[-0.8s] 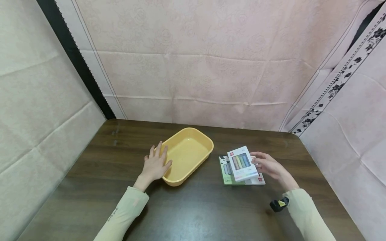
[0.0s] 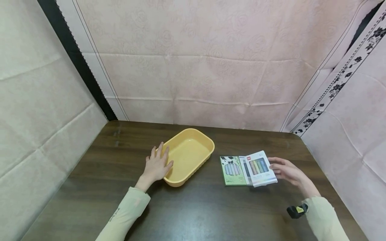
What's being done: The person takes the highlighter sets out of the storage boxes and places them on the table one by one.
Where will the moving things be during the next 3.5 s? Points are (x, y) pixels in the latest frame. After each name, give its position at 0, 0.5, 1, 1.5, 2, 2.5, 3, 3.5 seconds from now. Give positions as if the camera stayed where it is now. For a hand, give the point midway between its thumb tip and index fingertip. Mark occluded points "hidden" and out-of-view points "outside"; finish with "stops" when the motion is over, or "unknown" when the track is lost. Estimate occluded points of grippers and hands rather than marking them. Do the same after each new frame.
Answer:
white highlighter set box: (261, 169) (270, 172) (278, 172) (276, 170) (274, 169) stops
right hand: (266, 163) (275, 166) (282, 168) stops

